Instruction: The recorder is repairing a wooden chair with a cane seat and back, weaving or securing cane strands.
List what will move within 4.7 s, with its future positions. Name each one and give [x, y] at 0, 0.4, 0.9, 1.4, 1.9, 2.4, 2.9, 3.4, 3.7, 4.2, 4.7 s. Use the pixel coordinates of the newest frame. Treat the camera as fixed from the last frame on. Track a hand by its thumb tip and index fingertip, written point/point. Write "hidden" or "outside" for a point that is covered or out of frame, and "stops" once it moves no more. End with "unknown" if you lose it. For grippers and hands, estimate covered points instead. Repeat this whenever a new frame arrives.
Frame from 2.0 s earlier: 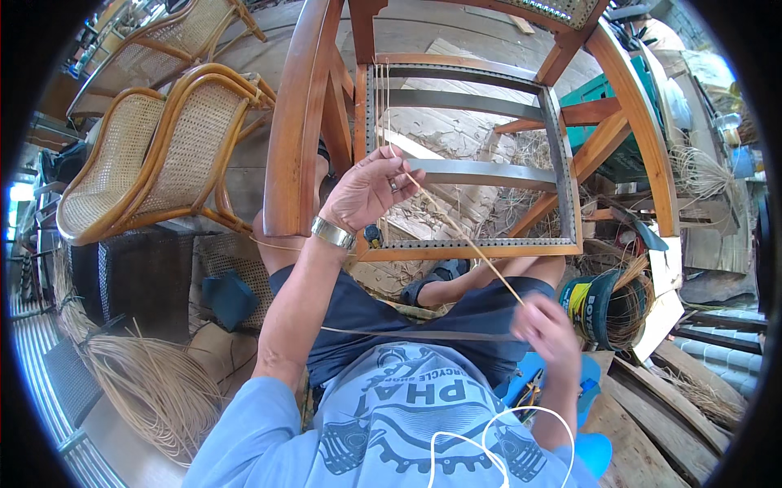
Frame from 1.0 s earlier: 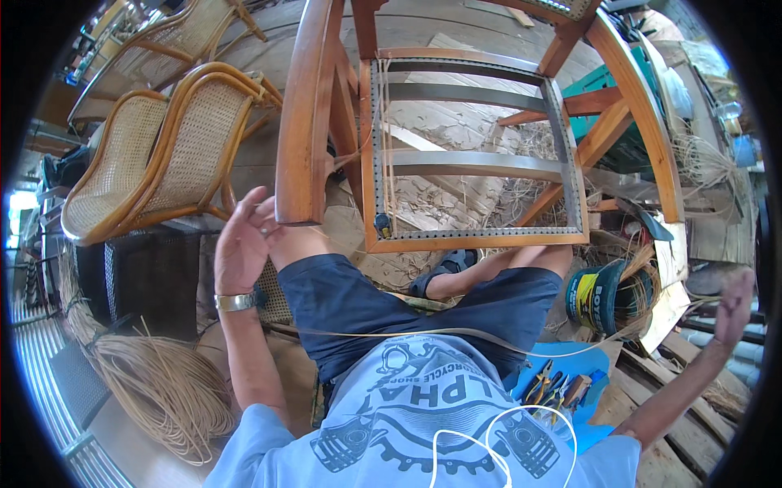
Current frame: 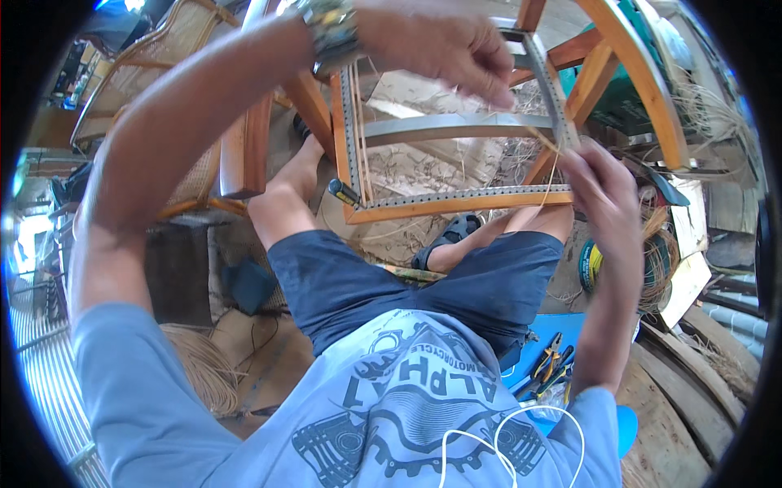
long thin cane strand: [535, 132] [550, 150] [518, 127] [499, 162] [507, 167] [503, 177] [489, 198] [518, 201] [510, 201] [496, 191] [521, 194]
yellow-handled snips: [569, 372] [569, 372] [569, 372] [569, 372] [569, 372] [569, 372] [569, 372] [569, 372] [575, 366] [573, 377] [551, 324]
left hand: [494, 90]/[473, 80] outside [463, 71]/[433, 61] [458, 34]/[443, 9] [450, 90]/[427, 75] [429, 41]/[422, 27] [512, 235]/[504, 238] [522, 229]/[520, 232] [517, 231]/[517, 227] [514, 222]/[517, 226] [544, 233]/[544, 231]
right hand: [576, 171]/[571, 178] [628, 316]/[624, 326] [583, 198]/[580, 209] [602, 261]/[602, 265] [560, 237]/[555, 243] [548, 280]/[544, 285] [516, 256]/[509, 257] [550, 346]/[562, 346] [554, 367]/[574, 369] [560, 384]/[584, 371] [541, 344]/[542, 323]

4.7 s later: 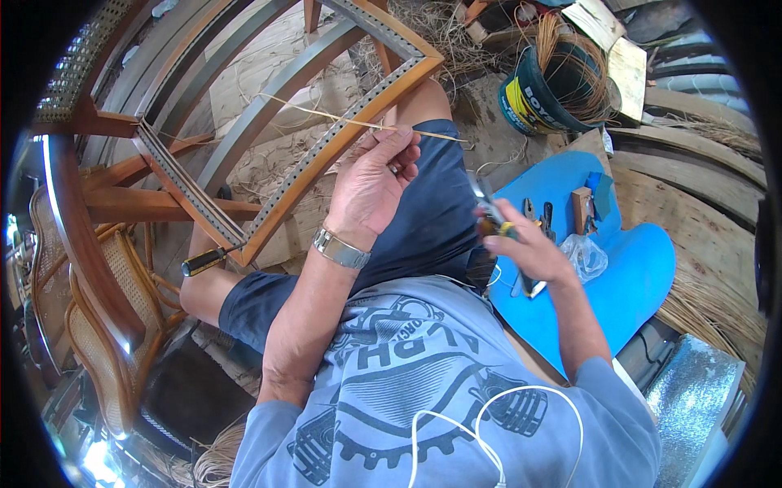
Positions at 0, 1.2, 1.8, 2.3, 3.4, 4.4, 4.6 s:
long thin cane strand: [345, 120] [334, 115] [224, 214] [278, 178] [242, 166] [344, 196] [357, 161]
yellow-handled snips: [492, 211] [489, 188] [560, 224] hidden hidden hidden [565, 245]
left hand: [400, 135]/[402, 131] [392, 137]/[399, 137] [215, 212]/[219, 205] [316, 271]/[318, 265] [265, 239]/[277, 218] [303, 224]/[331, 220] [396, 206]/[399, 199]
right hand: [496, 238]/[487, 213] [485, 209]/[489, 199] [544, 205]/[564, 193] [318, 251]/[313, 243] [251, 203]/[257, 204] [327, 182]/[333, 186] [413, 213]/[416, 207]

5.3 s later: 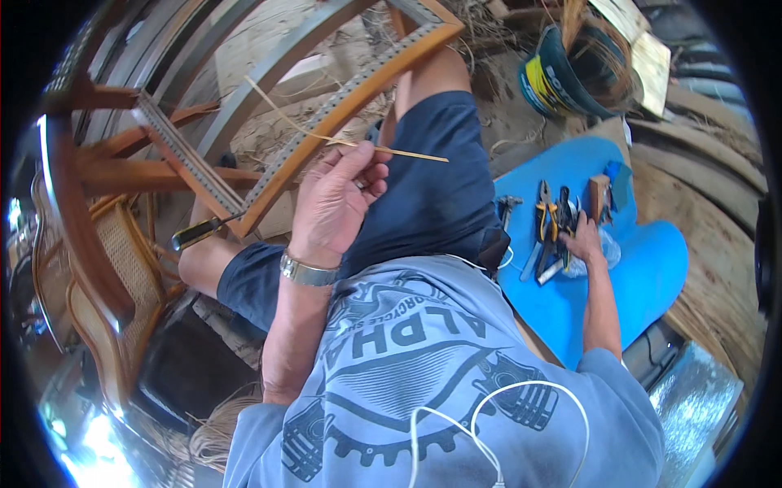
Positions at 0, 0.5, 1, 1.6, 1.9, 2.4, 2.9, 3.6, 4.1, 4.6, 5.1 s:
long thin cane strand: [324, 138] [290, 149] [277, 147] [278, 151] [281, 150] [277, 143] [269, 136] [243, 147] [237, 131] [216, 158] [219, 158]
yellow-handled snips: [574, 220] [611, 210] [455, 199] [419, 186] [424, 183] [520, 182] [549, 224] hidden hidden hidden hidden
left hand: [358, 148]/[370, 148] [340, 155]/[352, 156] [336, 158]/[338, 156] [323, 152]/[324, 150] [324, 151]/[327, 151] [328, 151]/[330, 150] [323, 160]/[326, 162] [285, 228]/[292, 222] [283, 220]/[281, 208] [281, 223]/[289, 216] [266, 230]/[268, 220]
right hand: [565, 232]/[583, 211] [607, 211]/[618, 202] [467, 226]/[459, 189] [426, 214]/[421, 181] [428, 211]/[422, 175] [513, 198]/[518, 178] [538, 170]/[550, 152] [269, 212]/[273, 209] [241, 170]/[249, 167] [249, 203]/[248, 196] [258, 201]/[250, 195]

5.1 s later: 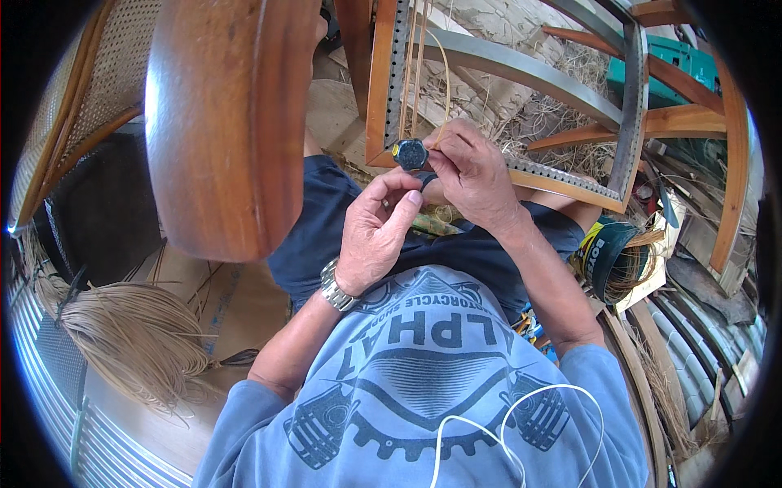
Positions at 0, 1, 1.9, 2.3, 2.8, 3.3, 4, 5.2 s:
long thin cane strand: [447, 79] [442, 76] [423, 69] [442, 70] [513, 114] hidden hidden hidden
left hand: [413, 195]/[418, 184] [387, 191]/[387, 183] [348, 137]/[397, 138] [354, 135]/[394, 132] [355, 134]/[404, 137] stops
right hand: [427, 158]/[434, 149] [430, 154]/[432, 146] [438, 157]/[430, 147] [433, 151]/[437, 145] [452, 149]/[459, 155] [446, 150]/[454, 153] [436, 158]/[439, 149] [435, 157]/[434, 144]

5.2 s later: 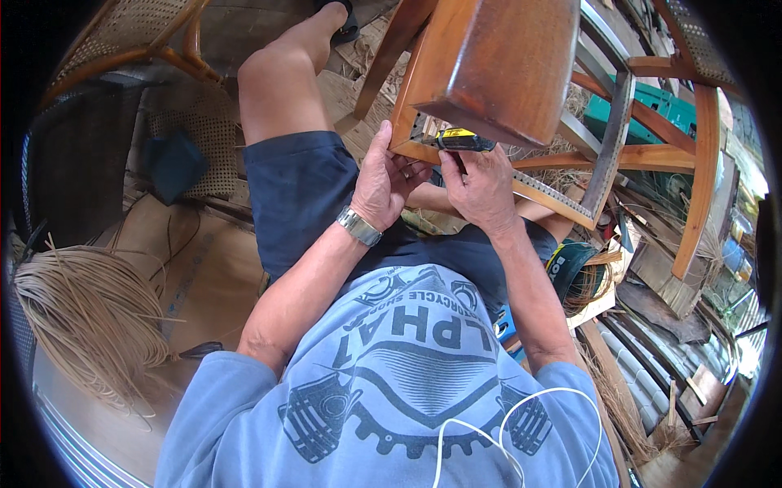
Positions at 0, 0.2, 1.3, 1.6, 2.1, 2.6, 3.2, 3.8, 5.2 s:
long thin cane strand: hidden hidden hidden hidden [508, 85] [457, 71] hidden hidden [459, 40]
left hand: [382, 123]/[417, 132] [381, 123]/[415, 132] [381, 122]/[415, 132] [380, 122]/[416, 131] [381, 120]/[402, 129] [404, 80]/[420, 91] [408, 82]/[405, 81] [355, 49]/[356, 51] [406, 55]/[413, 90]
right hand: [450, 156]/[453, 144] [449, 160]/[452, 149] [449, 154]/[455, 156] [445, 155]/[453, 154] [508, 112]/[507, 111] [461, 115]/[457, 109] [504, 122]/[508, 120] [470, 358]/[465, 359] [581, 175]/[584, 167]

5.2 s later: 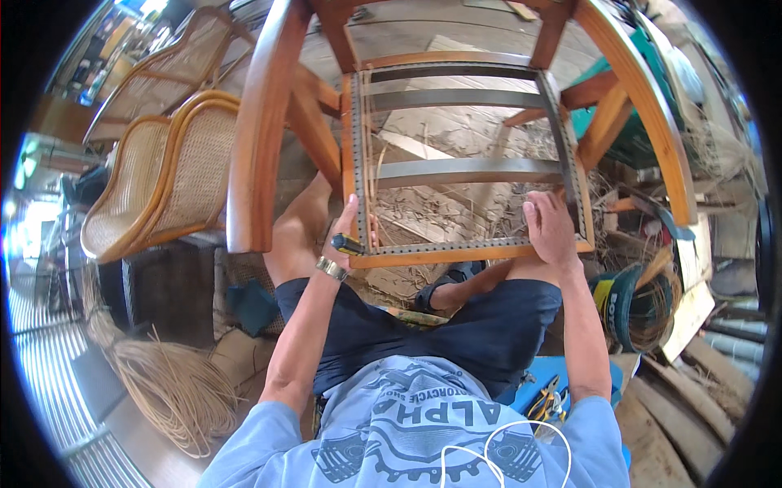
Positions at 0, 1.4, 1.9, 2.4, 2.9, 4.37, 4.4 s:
long thin cane strand: [380, 165] [364, 158] [370, 139] [374, 143] [369, 158] [373, 193] [372, 192]
black and yellow screwdriver: [348, 245] [332, 226] [349, 231] [339, 227] [435, 193] [408, 214] [407, 215]
left hand: [349, 197]/[370, 217] [355, 218]/[370, 225] [363, 224]/[372, 224] [367, 233]/[380, 226] [368, 231]/[371, 227] [353, 211]/[373, 219] [353, 210]/[373, 219]
right hand: [535, 206]/[540, 196] [343, 264]/[340, 209] [338, 247]/[333, 222] [329, 243]/[331, 223] [428, 186]/[460, 144] [398, 215]/[413, 189] [396, 216]/[410, 191]

